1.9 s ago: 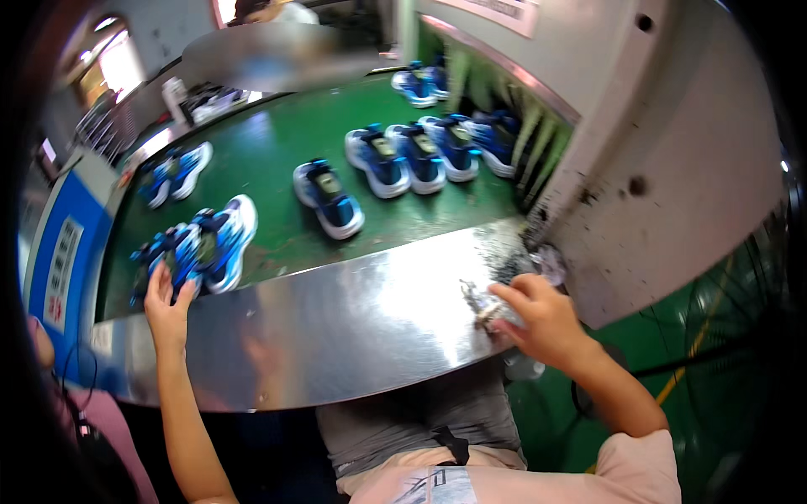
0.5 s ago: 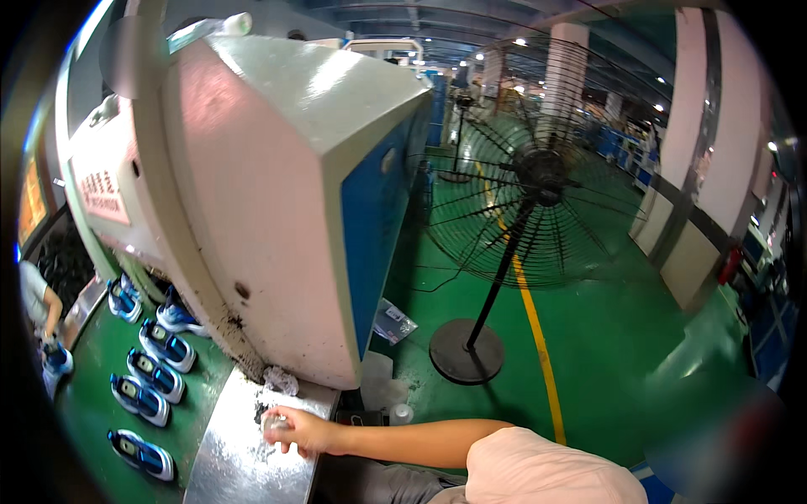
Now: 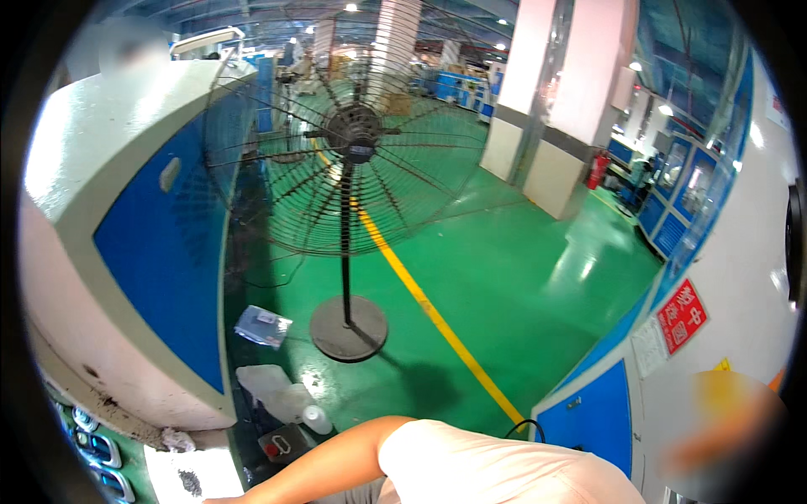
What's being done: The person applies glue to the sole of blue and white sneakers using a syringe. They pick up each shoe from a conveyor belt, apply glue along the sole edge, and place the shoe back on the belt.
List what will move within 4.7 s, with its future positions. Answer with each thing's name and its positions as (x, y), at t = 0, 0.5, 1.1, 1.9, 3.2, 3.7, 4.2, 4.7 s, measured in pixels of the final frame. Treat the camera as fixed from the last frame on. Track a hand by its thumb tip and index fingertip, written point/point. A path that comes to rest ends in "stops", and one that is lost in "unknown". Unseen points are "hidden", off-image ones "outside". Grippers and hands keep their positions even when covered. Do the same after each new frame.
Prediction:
glue syringe with taped plunger: hidden hidden (187, 468) hidden hidden outside outside outside
right hand: outside outside (181, 469)/(183, 462) unknown

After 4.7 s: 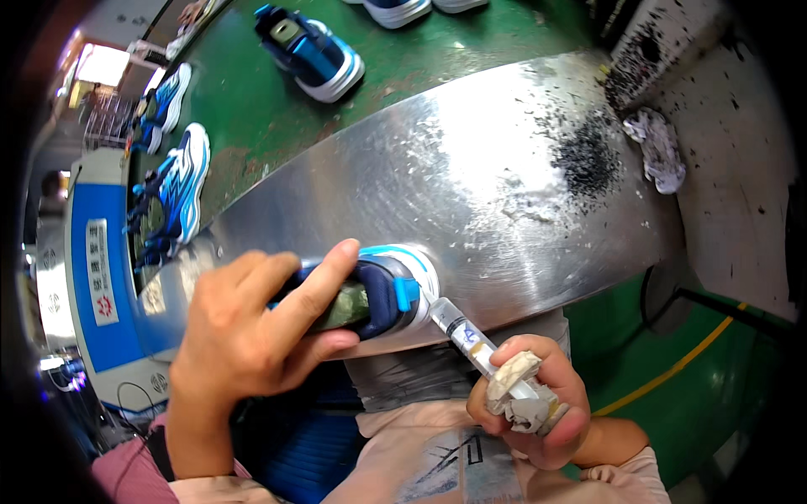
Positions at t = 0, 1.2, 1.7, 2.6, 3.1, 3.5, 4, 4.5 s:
glue syringe with taped plunger: (489, 359) (510, 268) (247, 360) (536, 401) (488, 364) (473, 380) (418, 224) (386, 241)
blue and white sneaker: (353, 292) (343, 292) (326, 355) (325, 353) (334, 295) (309, 270) (286, 256) (300, 250)
left hand: (353, 340)/(337, 247) (356, 370)/(361, 314) (320, 409)/(304, 417) (305, 393)/(266, 389) (295, 340)/(258, 272) (278, 306)/(252, 222) (252, 255)/(226, 229) (257, 248)/(237, 229)
right hand: (599, 429)/(485, 344) (595, 239)/(510, 253) (151, 352)/(285, 343) (702, 446)/(542, 394) (552, 492)/(504, 358) outside/(475, 392) (377, 292)/(421, 188) (372, 292)/(382, 211)

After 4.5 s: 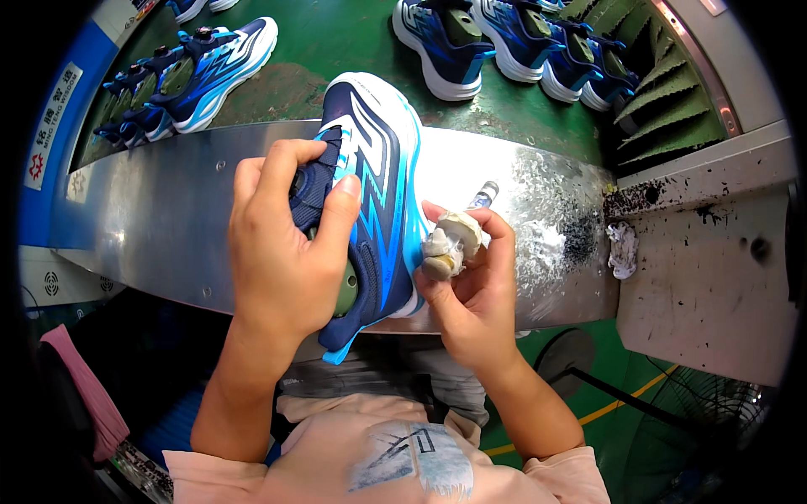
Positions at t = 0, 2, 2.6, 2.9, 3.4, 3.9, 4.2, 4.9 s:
glue syringe with taped plunger: (458, 234) (520, 211) (561, 275) (542, 303) (605, 283) (589, 285) (430, 171) (188, 188)
blue and white sneaker: (366, 208) (332, 63) (376, 16) stops
blue and white sneaker: (224, 73) (224, 73) (212, 76) (221, 115) (254, 176) (315, 280) (311, 282) (298, 273)
left hand: (344, 184)/(319, 152) (332, 20)/(312, 8) (191, 91)/(163, 79) (193, 125)/(164, 113) (212, 216)/(248, 101) (325, 352)/(334, 329) (326, 360)/(343, 345) (320, 384)/(316, 344)
right hand: (423, 272)/(463, 211) (480, 240)/(518, 193) (533, 300)/(561, 260) (520, 323)/(541, 282) (611, 300)/(598, 267) (602, 289)/(592, 268) (712, 51)/(403, 125) (157, 53)/(197, 173)

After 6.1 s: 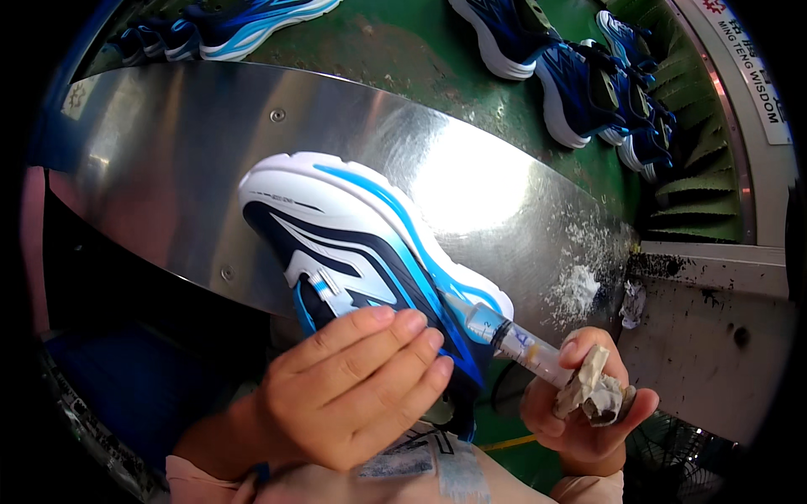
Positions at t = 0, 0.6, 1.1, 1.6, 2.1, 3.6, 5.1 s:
glue syringe with taped plunger: (542, 359) (559, 372) (560, 361) (560, 355) (575, 354) (510, 375) (525, 407)
blue and white sneaker: (378, 271) (386, 276) (402, 278) (504, 274) (581, 315) (364, 353) (537, 296)
left hand: (410, 380)/(437, 367) (418, 373)/(435, 339) (426, 367)/(448, 306) (470, 320)/(525, 246) (527, 292)/(545, 221) (345, 419)/(337, 433) (425, 309)/(443, 187)
right hand: (671, 392)/(558, 350) (655, 389)/(567, 368) (640, 374)/(565, 358) (624, 383)/(538, 350) (620, 401)/(551, 346) (676, 384)/(511, 363) (540, 494)/(518, 410)

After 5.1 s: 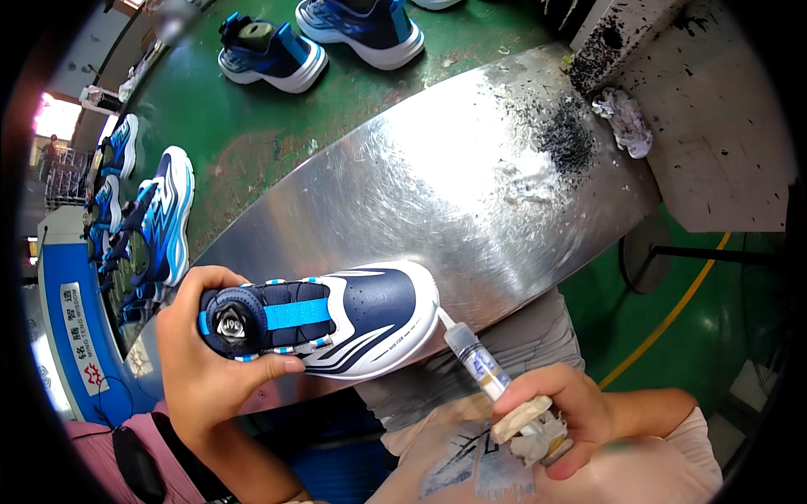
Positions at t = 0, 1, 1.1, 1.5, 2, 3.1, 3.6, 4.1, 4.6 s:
glue syringe with taped plunger: (498, 388) (539, 155) (524, 195) (583, 168) (587, 230) (204, 356) (186, 374) (285, 373) (422, 429)
blue and white sneaker: (322, 321) (262, 53) stops
blue and white sneaker: (166, 217) (172, 202) (173, 200) (175, 194) (247, 352) (356, 350) (354, 350) (344, 360) (341, 361)
left hand: (306, 364)/(241, 291) (244, 71)/(234, 67) (216, 117)/(196, 111) (169, 211)/(132, 182) (226, 379)/(204, 313) (383, 463)/(375, 432) (375, 465)/(359, 439) (368, 459)/(360, 439) (383, 439)/(387, 435)
right hand: (557, 490)/(497, 392) (527, 181)/(512, 138) (518, 209)/(508, 169) (579, 187)/(559, 145) (585, 242)/(570, 203) (89, 255)/(187, 348) (94, 352)/(194, 352) (155, 431)/(295, 357) outside/(455, 407)

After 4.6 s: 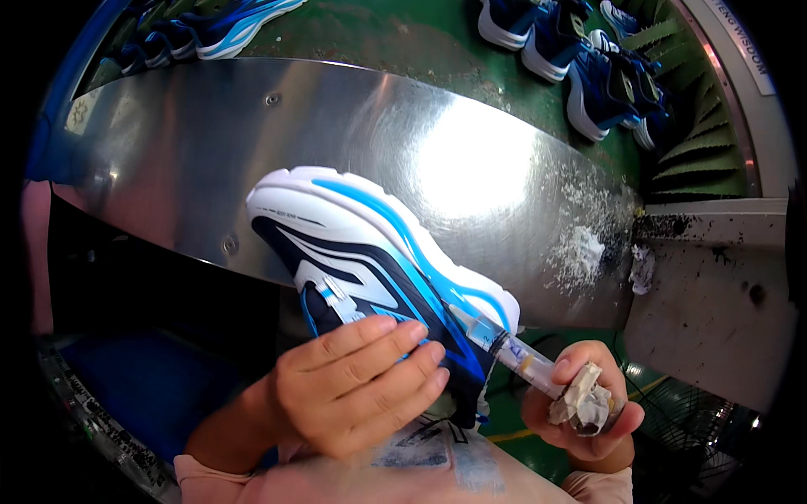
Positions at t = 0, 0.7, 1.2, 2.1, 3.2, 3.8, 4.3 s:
glue syringe with taped plunger: (536, 369) (560, 353) (574, 342) (530, 398) (538, 281) (583, 377) (588, 391)
blue and white sneaker: (385, 277) (446, 280) (511, 273) (530, 318) (371, 278) (397, 311) (442, 304)
left hand: (410, 381)/(432, 377) (444, 365)/(449, 325) (475, 309)/(532, 243) (562, 258)/(538, 213) (394, 348)/(414, 363) (369, 353)/(365, 365) (407, 346)/(397, 306)
right hand: (653, 412)/(548, 362) (642, 367)/(563, 353) (621, 378)/(551, 336) (538, 481)/(519, 388) (687, 235)/(555, 276) (691, 407)/(591, 376) (655, 430)/(583, 391)

